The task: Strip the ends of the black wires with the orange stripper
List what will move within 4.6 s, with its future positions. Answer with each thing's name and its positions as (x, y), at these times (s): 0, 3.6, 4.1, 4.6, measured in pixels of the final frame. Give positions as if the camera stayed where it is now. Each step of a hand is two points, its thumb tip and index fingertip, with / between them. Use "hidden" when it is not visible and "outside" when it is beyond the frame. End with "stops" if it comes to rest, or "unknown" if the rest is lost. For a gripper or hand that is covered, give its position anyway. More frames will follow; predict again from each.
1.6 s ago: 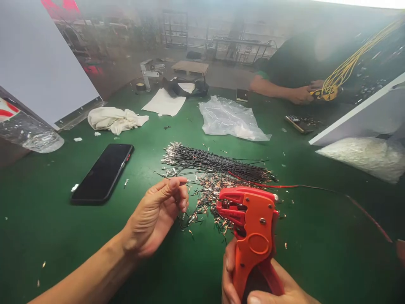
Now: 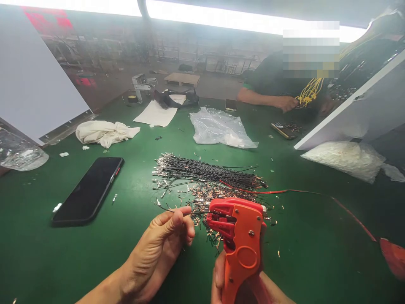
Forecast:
single thin black wire: (178, 212) (187, 224) (190, 223) (191, 225)
left hand: (180, 209)/(190, 212) (187, 222)/(192, 223) (182, 222)/(192, 226) (185, 225)/(195, 229)

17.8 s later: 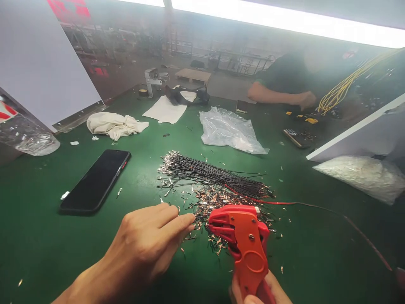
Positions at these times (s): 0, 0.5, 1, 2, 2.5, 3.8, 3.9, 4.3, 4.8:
orange and red wire stripper: hidden hidden (230, 282) (209, 285) stops
single thin black wire: (194, 221) (188, 213) (183, 200) (212, 241) (215, 246) (218, 243) (218, 244) (213, 239) (193, 211)
left hand: (184, 223)/(193, 222) (178, 216)/(186, 217) (174, 208)/(183, 203) (204, 239)/(210, 237) (204, 253)/(213, 245) (205, 257)/(215, 246) (205, 257)/(215, 247) (199, 250)/(209, 240) (186, 217)/(193, 211)

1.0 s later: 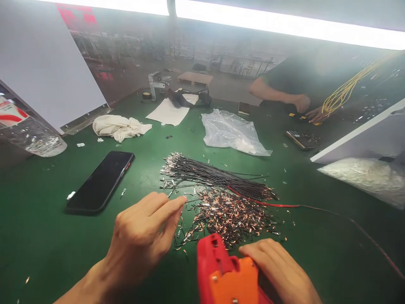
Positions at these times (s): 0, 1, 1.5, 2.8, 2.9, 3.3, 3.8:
orange and red wire stripper: (233, 285) (212, 288) stops
single thin black wire: (186, 201) (215, 242) (218, 248) (221, 245) (221, 246) (216, 241) (196, 212)
left hand: (177, 208)/(186, 203) (206, 240)/(213, 238) (206, 254)/(216, 247) (208, 259)/(218, 248) (208, 259)/(218, 249) (202, 252)/(212, 241) (189, 218)/(196, 212)
right hand: outside/(237, 254) (246, 252)/(238, 244) (239, 252)/(231, 256) (243, 246)/(237, 254) (243, 245)/(237, 254) (249, 233)/(241, 230) outside/(222, 260)

